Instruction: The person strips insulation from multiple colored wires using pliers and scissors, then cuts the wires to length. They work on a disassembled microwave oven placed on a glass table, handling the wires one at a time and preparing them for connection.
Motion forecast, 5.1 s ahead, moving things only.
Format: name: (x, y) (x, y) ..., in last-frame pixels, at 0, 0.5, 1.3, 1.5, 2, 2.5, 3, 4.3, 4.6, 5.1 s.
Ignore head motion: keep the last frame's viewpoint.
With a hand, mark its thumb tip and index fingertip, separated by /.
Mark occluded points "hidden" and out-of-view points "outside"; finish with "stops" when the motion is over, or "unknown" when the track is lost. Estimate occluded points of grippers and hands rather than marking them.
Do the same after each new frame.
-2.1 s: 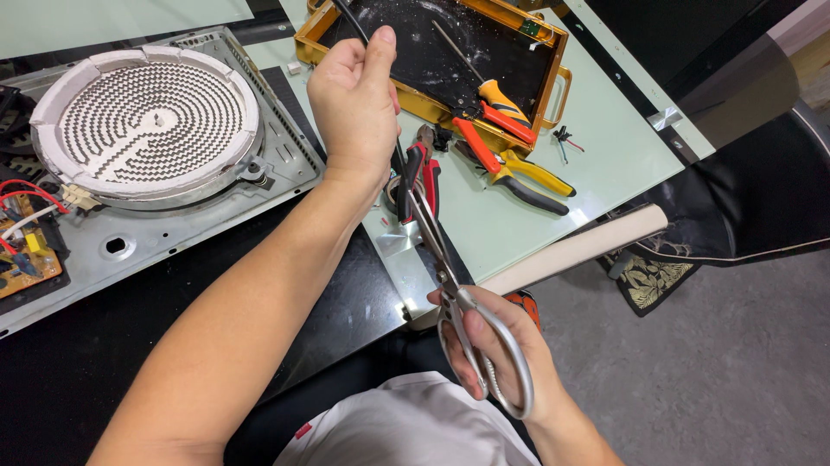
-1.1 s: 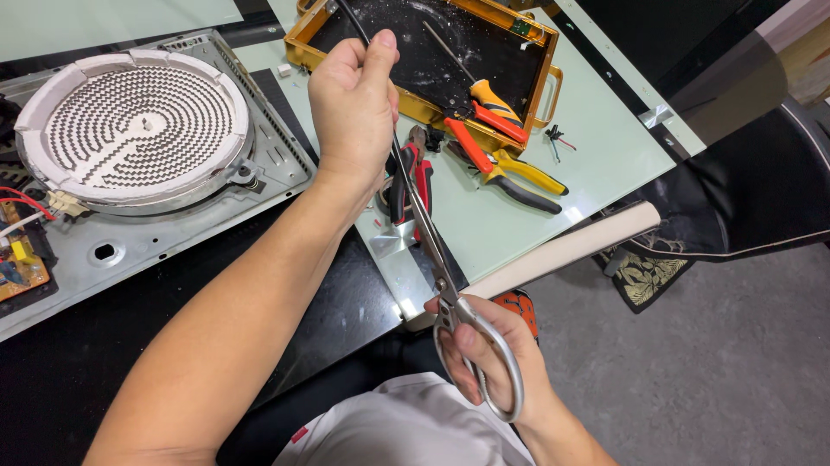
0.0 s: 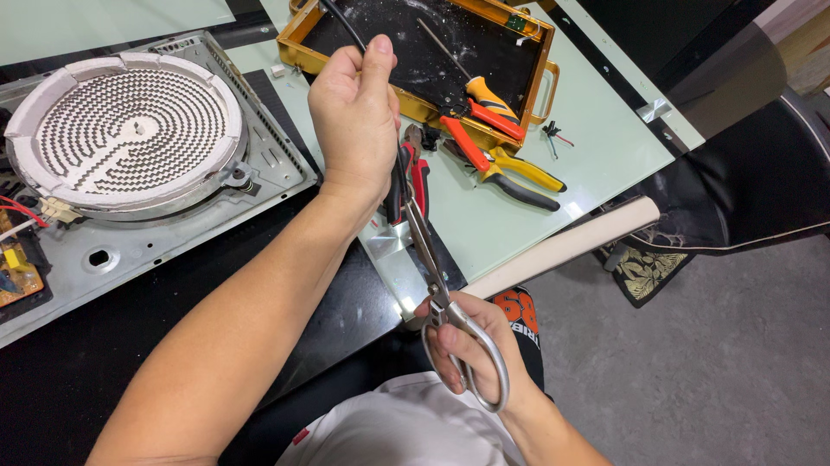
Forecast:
silver metal scissors: (438, 293) (446, 295) (449, 299) (438, 298) (444, 298) (449, 299) (499, 252) (446, 293) stops
black power cable: (370, 62) (378, 67) (398, 68) (412, 72) (388, 67) (391, 71) (384, 70) (370, 74) (374, 75) (390, 89)
left hand: (383, 37)/(392, 74) (393, 42)/(397, 80) (411, 51)/(418, 85) (425, 57)/(430, 93) (397, 49)/(411, 79) (404, 61)/(415, 93) (370, 23)/(403, 50) (354, 17)/(384, 51) (359, 19)/(386, 53) (378, 36)/(399, 72)
right hand: (446, 326)/(418, 316) (442, 329)/(427, 324) (444, 335)/(428, 333) (446, 329)/(422, 333) (446, 329)/(428, 333) (446, 324)/(432, 323) (471, 303)/(466, 273) (450, 329)/(426, 321) (450, 328)/(426, 320) (438, 320)/(429, 313)

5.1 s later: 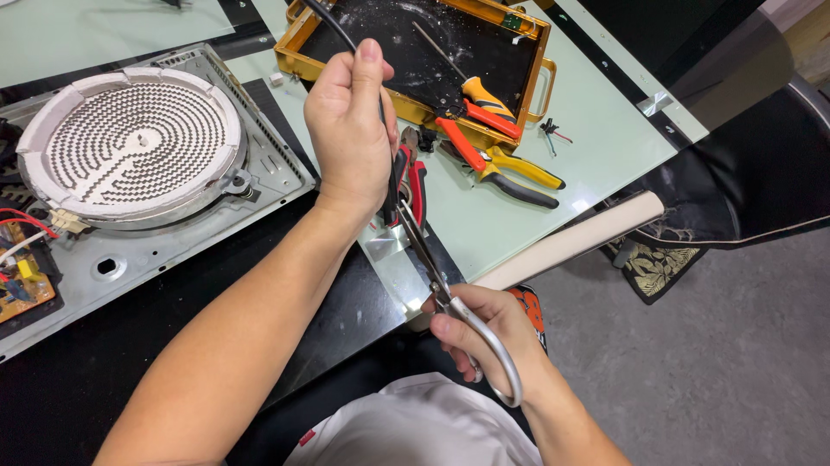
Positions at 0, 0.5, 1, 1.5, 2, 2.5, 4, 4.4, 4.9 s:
silver metal scissors: (440, 290) (444, 290) (443, 289) (510, 235) (463, 189) (440, 297) (440, 300) (442, 296) (443, 293)
black power cable: (377, 93) (374, 99) (376, 106) (397, 110) (381, 97) (365, 87) (368, 87) (375, 93) (383, 104)
left hand: (362, 41)/(387, 76) (355, 49)/(382, 81) (358, 57)/(384, 90) (384, 69)/(408, 101) (364, 46)/(393, 77) (344, 35)/(373, 70) (350, 34)/(376, 71) (359, 42)/(381, 76) (366, 57)/(391, 90)
right hand: (434, 320)/(426, 313) (426, 327)/(432, 324) (435, 323)/(433, 325) (484, 269)/(477, 262) (425, 243)/(433, 216) (442, 336)/(423, 319) (441, 337)/(423, 325) (442, 331)/(426, 321) (437, 325)/(430, 319)

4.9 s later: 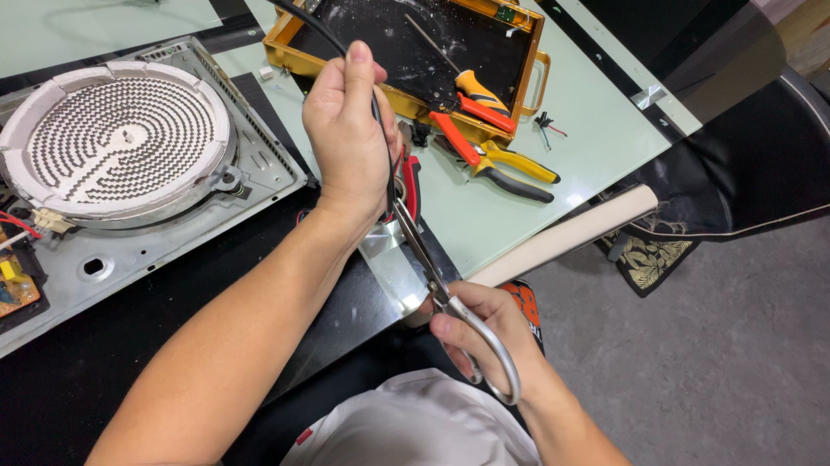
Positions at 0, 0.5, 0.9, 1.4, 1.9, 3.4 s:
black power cable: (373, 98) (363, 100) (369, 103) (380, 111) (391, 116) (391, 113)
left hand: (354, 49)/(382, 84) (341, 48)/(369, 82) (349, 51)/(376, 86) (363, 62)/(386, 96) (381, 64)/(397, 102) (385, 64)/(401, 102)
right hand: (432, 322)/(424, 316) (424, 321)/(424, 323) (425, 322)/(429, 323) (436, 320)/(429, 323) (438, 332)/(438, 329) (442, 328)/(440, 330)

